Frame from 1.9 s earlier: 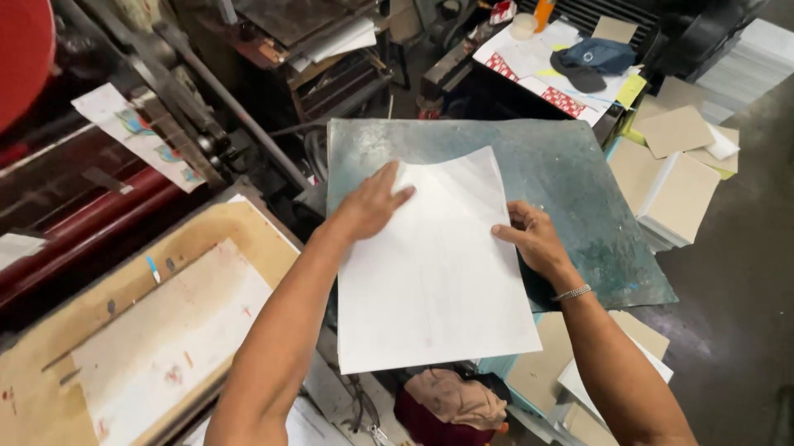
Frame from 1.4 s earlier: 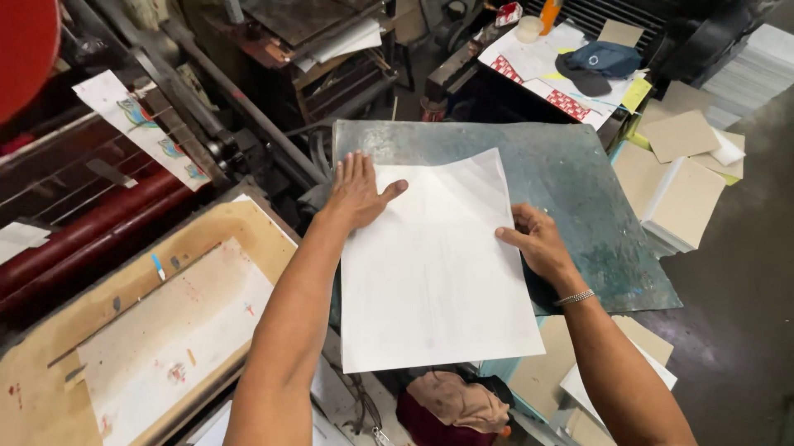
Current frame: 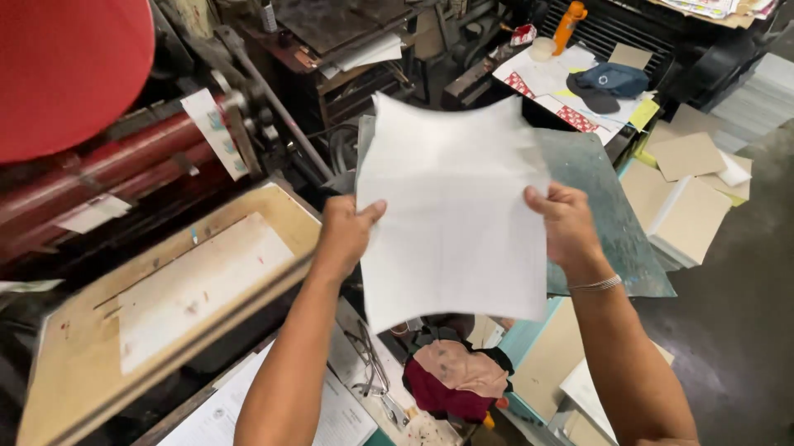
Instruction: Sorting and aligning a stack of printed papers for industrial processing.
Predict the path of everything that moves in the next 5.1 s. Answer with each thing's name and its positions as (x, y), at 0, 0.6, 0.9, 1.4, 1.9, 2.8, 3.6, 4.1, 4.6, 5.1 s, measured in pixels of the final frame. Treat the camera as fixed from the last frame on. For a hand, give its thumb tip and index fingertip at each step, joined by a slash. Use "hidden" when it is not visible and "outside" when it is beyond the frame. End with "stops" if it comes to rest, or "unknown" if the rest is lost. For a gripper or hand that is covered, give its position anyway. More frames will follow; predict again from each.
stack of printed forms: (454, 213) (458, 198) (454, 204) (452, 209) (465, 216) (443, 234) (440, 209) (395, 222) stops
left hand: (387, 209)/(388, 208) (379, 214)/(366, 179) (388, 219)/(370, 184) (387, 220)/(364, 188) (362, 234)/(359, 204) (375, 234)/(356, 208) (340, 218)/(309, 177) outside outside outside
right hand: (519, 196)/(512, 194) (526, 196)/(533, 165) (513, 202)/(521, 176) (506, 209)/(511, 183) (543, 226)/(550, 243) (503, 230)/(502, 212) (502, 189)/(519, 183) (376, 349)/(363, 342) (373, 330)/(378, 326) (474, 288)/(477, 283)

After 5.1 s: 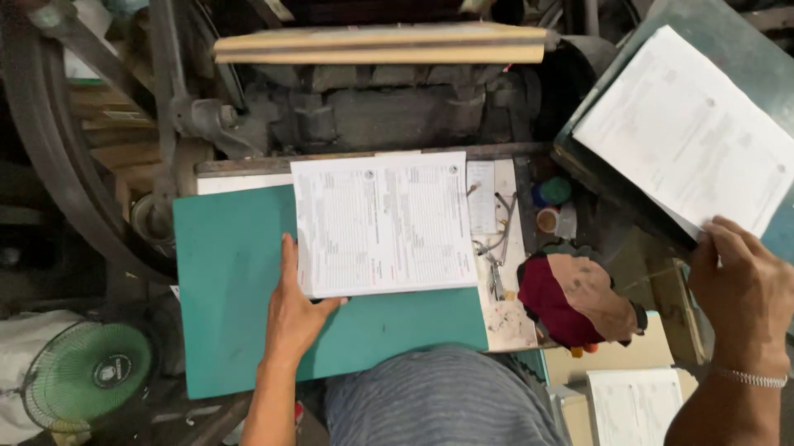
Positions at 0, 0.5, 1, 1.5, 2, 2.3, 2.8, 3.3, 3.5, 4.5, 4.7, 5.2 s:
press lever with orange handle: hidden outside outside outside outside outside outside outside outside (12, 206) (11, 254) (11, 254)
printed form sheet: (689, 136) (690, 145) (519, 108) (511, 116) (683, 129) (678, 137) (606, 123) (436, 81) (411, 73) hidden hidden (389, 58)
printed form sheet: hidden hidden hidden hidden hidden hidden hidden hidden hidden (708, 128) (699, 124) (544, 99)
left hand: (343, 306)/(278, 243) (347, 309)/(278, 240) (222, 276)/(166, 266) (222, 264)/(181, 260) (365, 318)/(302, 248) (359, 300)/(302, 243) (386, 292)/(396, 268) (132, 11)/outside (102, 23)/outside (240, 246)/(198, 231) (296, 222)/(268, 198) (396, 109)/(366, 43)
right hand: (700, 241)/(703, 239) (726, 247)/(719, 238) (589, 168)/(578, 158) (595, 171)/(585, 165) (702, 212)/(706, 215) (710, 210)/(709, 209) (656, 205)/(648, 190) (510, 102)/(498, 103) (482, 82)/(474, 86) (686, 228)/(703, 208) (691, 230)/(702, 210) (604, 168)/(588, 156)

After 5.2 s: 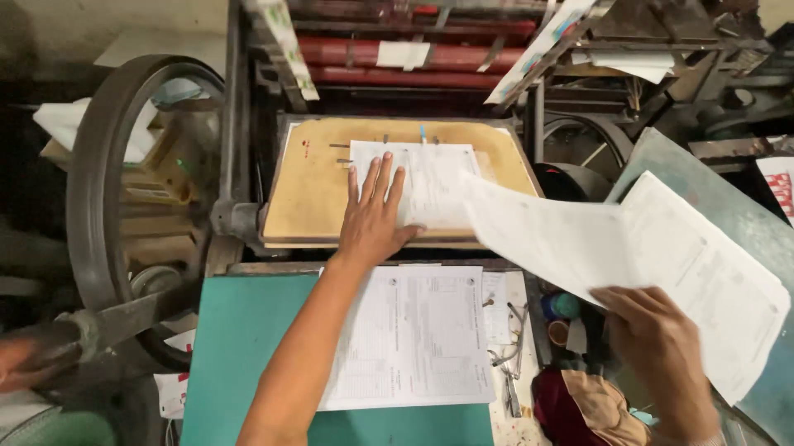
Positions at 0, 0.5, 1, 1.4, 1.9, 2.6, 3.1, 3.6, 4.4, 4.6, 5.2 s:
printed form sheet: (416, 183) (399, 276) (396, 335) (400, 339) (400, 339) hidden hidden hidden hidden hidden hidden
printed form sheet: (556, 240) (422, 171) (422, 170) (423, 168) (423, 165) (397, 296) (389, 342) (404, 336) (404, 336) hidden hidden
printed form sheet: hidden hidden hidden (688, 279) (655, 276) (414, 170) hidden hidden (412, 229) (409, 289) (398, 339)
printed form sheet: hidden hidden hidden hidden hidden hidden hidden (686, 277) (443, 186) (422, 173) hidden
left hand: (417, 226)/(398, 171) (352, 323)/(358, 294) (374, 432)/(334, 344) (353, 423)/(312, 333) (372, 326)/(347, 274) (353, 358)/(358, 334) (333, 388)/(293, 353) (323, 378)/(301, 342) (374, 245)/(377, 226) (362, 319)/(363, 293) (346, 385)/(301, 340)
right hand: (610, 306)/(595, 292) (484, 196)/(472, 193) (549, 286)/(566, 251) (703, 361)/(702, 364) (674, 362)/(671, 349) (472, 196)/(456, 192) (605, 322)/(644, 293) (705, 369)/(706, 366) (512, 219)/(496, 215) (479, 200)/(466, 198) (605, 331)/(644, 297)

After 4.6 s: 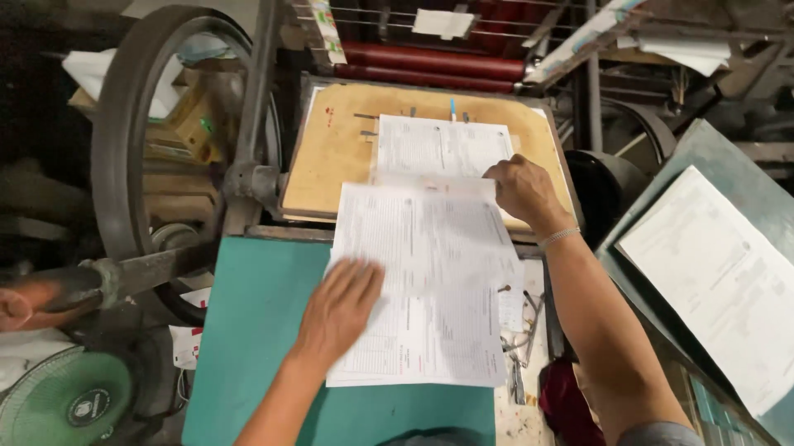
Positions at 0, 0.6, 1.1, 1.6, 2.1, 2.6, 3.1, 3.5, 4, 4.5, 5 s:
printed form sheet: (424, 266) (409, 316) (416, 318) (416, 318) hidden hidden hidden hidden hidden hidden hidden
printed form sheet: (444, 151) hidden hidden (432, 161) (420, 264) (414, 308) (413, 308) (413, 308) (413, 308) hidden hidden
printed form sheet: hidden hidden (731, 295) (579, 236) (438, 142) (439, 143) (441, 144) (443, 145) (419, 201) (400, 302) (415, 313)
printed form sheet: hidden hidden hidden hidden hidden hidden (691, 273) (720, 257) (464, 158) (440, 129) (440, 129)
left hand: (374, 294)/(378, 268) (354, 357)/(313, 310) (350, 354)/(318, 305) (425, 216)/(402, 171) (348, 322)/(354, 296) (352, 361)/(349, 337) (351, 363)/(348, 343) (383, 295)/(378, 276) (377, 227)/(384, 218) (357, 374)/(349, 351) (354, 350)/(347, 328)
right hand: (502, 182)/(488, 179) (624, 325)/(670, 293) (737, 375)/(755, 368) (634, 301)/(619, 287) (494, 169)/(479, 166) (588, 291)/(615, 256) (724, 379)/(741, 379) (749, 373)/(738, 367) (524, 196)/(509, 193) (474, 206)/(477, 178) (728, 376)/(736, 372)

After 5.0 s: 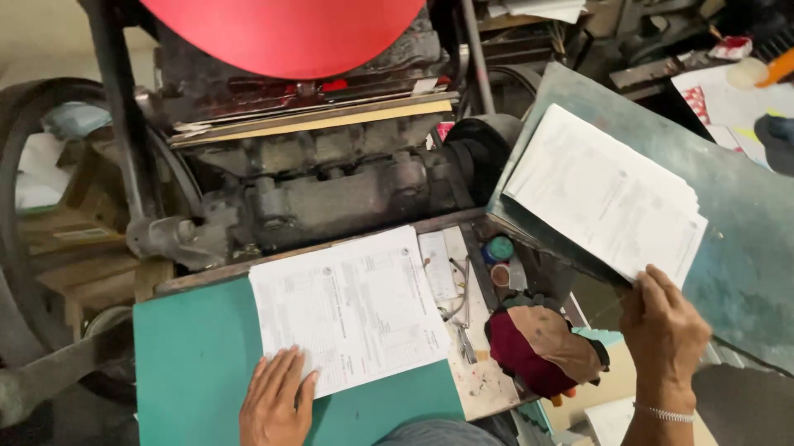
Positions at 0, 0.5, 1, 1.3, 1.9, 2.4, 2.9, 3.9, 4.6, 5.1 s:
printed form sheet: (340, 140) (340, 140) (345, 210) (347, 301) (351, 313) (351, 313) (351, 313) hidden hidden hidden
printed form sheet: (610, 201) (592, 218) (366, 160) (338, 160) hidden hidden (335, 169) (357, 314) stops
printed form sheet: hidden hidden hidden hidden hidden (606, 211) (424, 180) hidden hidden (344, 213)
printed form sheet: hidden hidden hidden hidden hidden hidden hidden hidden (569, 211) (376, 170)
left hand: (311, 373)/(298, 354) (321, 307)/(308, 286) (303, 255)/(302, 238) (291, 380)/(291, 357) (296, 368)/(260, 341) (295, 353)/(260, 330) (332, 230)/(311, 201) (310, 371)/(284, 350) (313, 301)/(292, 279) (307, 253)/(305, 238)
right hand: (636, 284)/(642, 279) (621, 291)/(614, 279) (436, 190)/(424, 186) (404, 176)/(386, 173) (597, 272)/(625, 251) (653, 289)/(650, 283) (483, 210)/(472, 214) (579, 276)/(614, 249) (599, 277)/(594, 267) (440, 185)/(428, 185)

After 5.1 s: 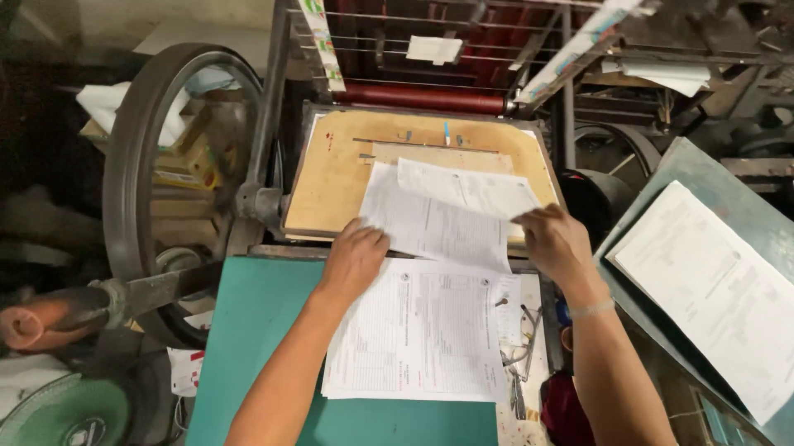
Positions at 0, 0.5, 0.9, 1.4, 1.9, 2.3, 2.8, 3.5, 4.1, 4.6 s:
printed form sheet: (428, 225) (407, 324) (415, 326) (415, 326) (415, 326) hidden hidden hidden hidden hidden
printed form sheet: (469, 193) (427, 174) (425, 176) (423, 178) (421, 179) (413, 293) (415, 324) (416, 327) (416, 327) hidden
printed form sheet: hidden hidden hidden (718, 316) (510, 212) (434, 170) hidden hidden (431, 223) (409, 320)
printed form sheet: hidden hidden hidden hidden hidden hidden hidden (719, 302) (473, 195) (423, 175)
left hand: (380, 252)/(382, 237) (358, 397)/(346, 370) (342, 359)/(311, 320) (346, 350)/(315, 313) (411, 237)/(398, 203) (344, 344)/(350, 325) (356, 365)/(340, 334) (360, 340)/(346, 312) (383, 253)/(383, 232) (358, 397)/(347, 369)
right hand: (529, 225)/(516, 222) (466, 222)/(469, 197) (675, 357)/(718, 337) (703, 404)/(721, 389) (573, 269)/(552, 260) (490, 198)/(478, 196) (617, 311)/(637, 289) (701, 406)/(727, 389) (534, 233)/(520, 229) (468, 224)/(465, 200)

